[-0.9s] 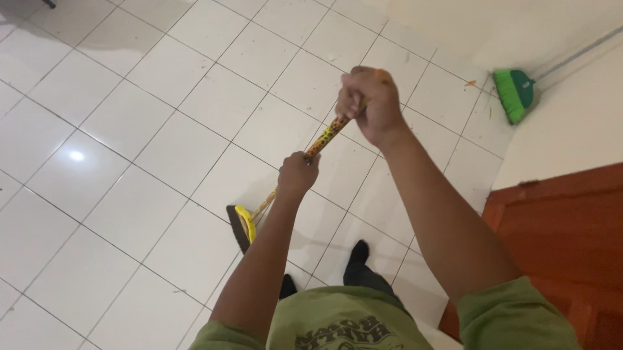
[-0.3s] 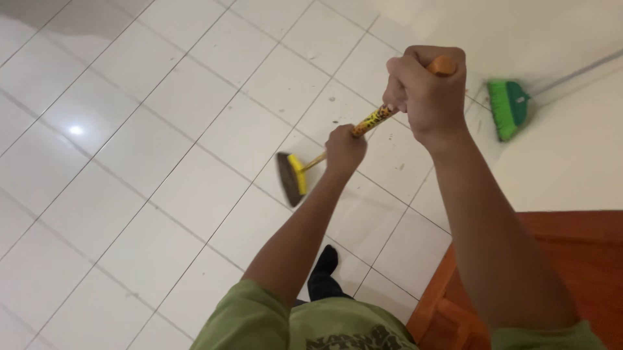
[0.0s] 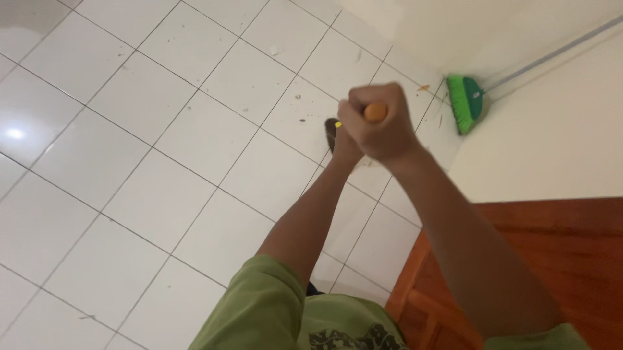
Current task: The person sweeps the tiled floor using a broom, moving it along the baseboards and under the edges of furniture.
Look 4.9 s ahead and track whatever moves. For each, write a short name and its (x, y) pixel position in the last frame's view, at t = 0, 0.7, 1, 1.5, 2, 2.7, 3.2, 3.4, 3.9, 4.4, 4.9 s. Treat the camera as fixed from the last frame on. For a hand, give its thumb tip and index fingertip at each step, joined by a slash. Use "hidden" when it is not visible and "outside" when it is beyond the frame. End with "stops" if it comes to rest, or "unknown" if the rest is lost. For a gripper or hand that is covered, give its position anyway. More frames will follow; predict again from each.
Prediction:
yellow broom with patterned orange handle: (337, 126) (180, 71) (77, 119) (159, 50) outside (199, 33) outside outside outside outside outside
left hand: (375, 125)/(368, 116) (196, 90)/(196, 90) (141, 119)/(128, 125) (226, 54)/(227, 58) (307, 24)/(306, 28) (235, 61)/(208, 43) (304, 20)/(298, 25) outside outside outside outside
right hand: (348, 107)/(369, 126) outside/(227, 5) (104, 67)/(120, 88) outside outside outside outside outside outside outside outside

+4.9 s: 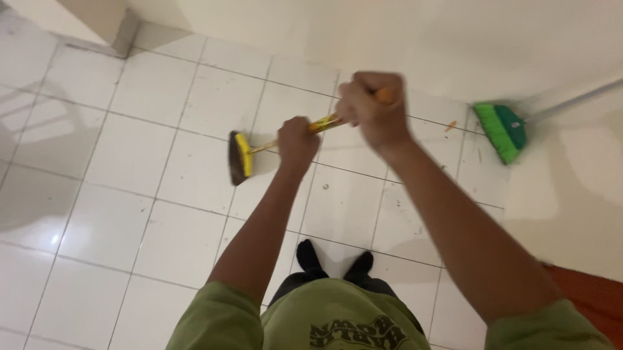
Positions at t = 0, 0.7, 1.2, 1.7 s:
yellow broom with patterned orange handle: (315, 127) (556, 78) (378, 112) (492, 104)
left hand: (309, 133)/(309, 132) (500, 91)/(498, 93) (352, 116)/(346, 99) (460, 107)/(446, 113)
right hand: (345, 86)/(364, 111) outside (428, 108)/(434, 128) (584, 81)/(588, 105)

